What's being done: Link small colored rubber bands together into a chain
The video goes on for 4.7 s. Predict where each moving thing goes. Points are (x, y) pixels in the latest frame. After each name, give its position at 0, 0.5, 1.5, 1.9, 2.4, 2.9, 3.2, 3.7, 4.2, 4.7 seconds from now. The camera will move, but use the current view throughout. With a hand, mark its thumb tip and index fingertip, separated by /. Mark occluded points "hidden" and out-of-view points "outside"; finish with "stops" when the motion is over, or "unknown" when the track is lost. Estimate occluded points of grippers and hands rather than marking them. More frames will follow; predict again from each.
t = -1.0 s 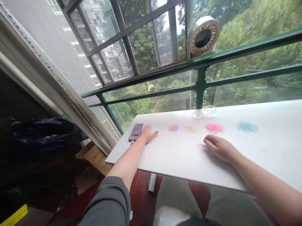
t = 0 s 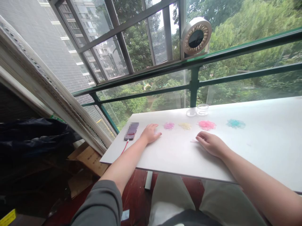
pile of mixed pastel rubber bands: hidden hidden (157, 142) (156, 142) (159, 141) (159, 140) (161, 141) (164, 142) (167, 143) (171, 143)
left hand: (161, 135)/(159, 127) (161, 137)/(163, 138) (154, 130)/(150, 126) (152, 133)/(152, 130) (159, 144)/(155, 133) (160, 145)/(153, 134) (166, 146)/(160, 135) (174, 140)/(174, 141) (175, 141)/(171, 136) (155, 141)/(157, 142)

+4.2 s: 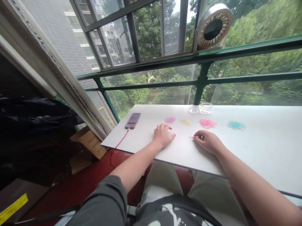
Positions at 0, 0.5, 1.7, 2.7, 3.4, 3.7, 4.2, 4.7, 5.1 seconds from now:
pile of mixed pastel rubber bands: (165, 135) (169, 136) (169, 136) hidden (188, 136) (189, 136) (191, 138) stops
left hand: (173, 135)/(170, 129) (154, 133)/(156, 133) (170, 118)/(177, 120) (202, 130)/(202, 126) (184, 140)/(186, 134) (185, 139)/(187, 138) (191, 138)/(193, 137) (189, 135)/(189, 133) (188, 138)/(191, 135)
right hand: (195, 137)/(194, 138) (195, 137)/(194, 138) (201, 132)/(197, 129) (207, 128)/(202, 126) (194, 138)/(192, 134) (194, 137)/(192, 137) (194, 137)/(191, 138) (194, 137)/(193, 138) (196, 136)/(195, 137)

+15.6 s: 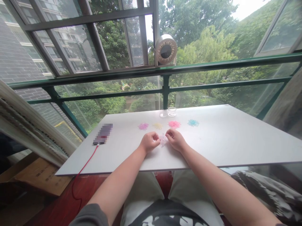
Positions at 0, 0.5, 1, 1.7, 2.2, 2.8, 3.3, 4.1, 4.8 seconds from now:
left hand: (159, 140)/(158, 141) (161, 140)/(159, 140) (160, 140)/(159, 140) (161, 143)/(160, 143) (161, 142)/(159, 143) (159, 131)/(158, 133) (160, 133)/(158, 134) (159, 130)/(158, 132) (162, 131)/(160, 132)
right hand: (167, 135)/(167, 136) (165, 139)/(164, 138) (165, 139)/(165, 139) (168, 135)/(168, 137) (166, 141)/(166, 142) (169, 138)/(170, 137) (170, 138)/(171, 136) (169, 135)/(172, 134) (169, 132)/(171, 132)

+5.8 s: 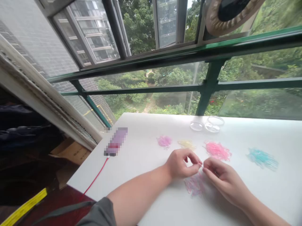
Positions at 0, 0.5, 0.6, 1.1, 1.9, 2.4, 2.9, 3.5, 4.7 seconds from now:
small pink rubber band: (202, 166) (202, 164) (202, 164) (201, 163) (203, 169) (203, 170) (202, 166) (216, 156) hidden
left hand: (199, 166)/(199, 165) (199, 167)/(202, 163) (200, 167)/(202, 164) (200, 163)/(198, 162) (201, 169)/(197, 171) (197, 171)/(198, 172) (197, 166)/(196, 167) (193, 160)/(193, 162) (194, 160)/(194, 162)
right hand: (203, 169)/(207, 175) (203, 171)/(204, 172) (203, 170)/(204, 172) (205, 166)/(210, 172) (208, 173)/(212, 178) (209, 172)/(211, 174) (209, 168)/(211, 171) (219, 157)/(218, 159) (243, 151)/(236, 147)

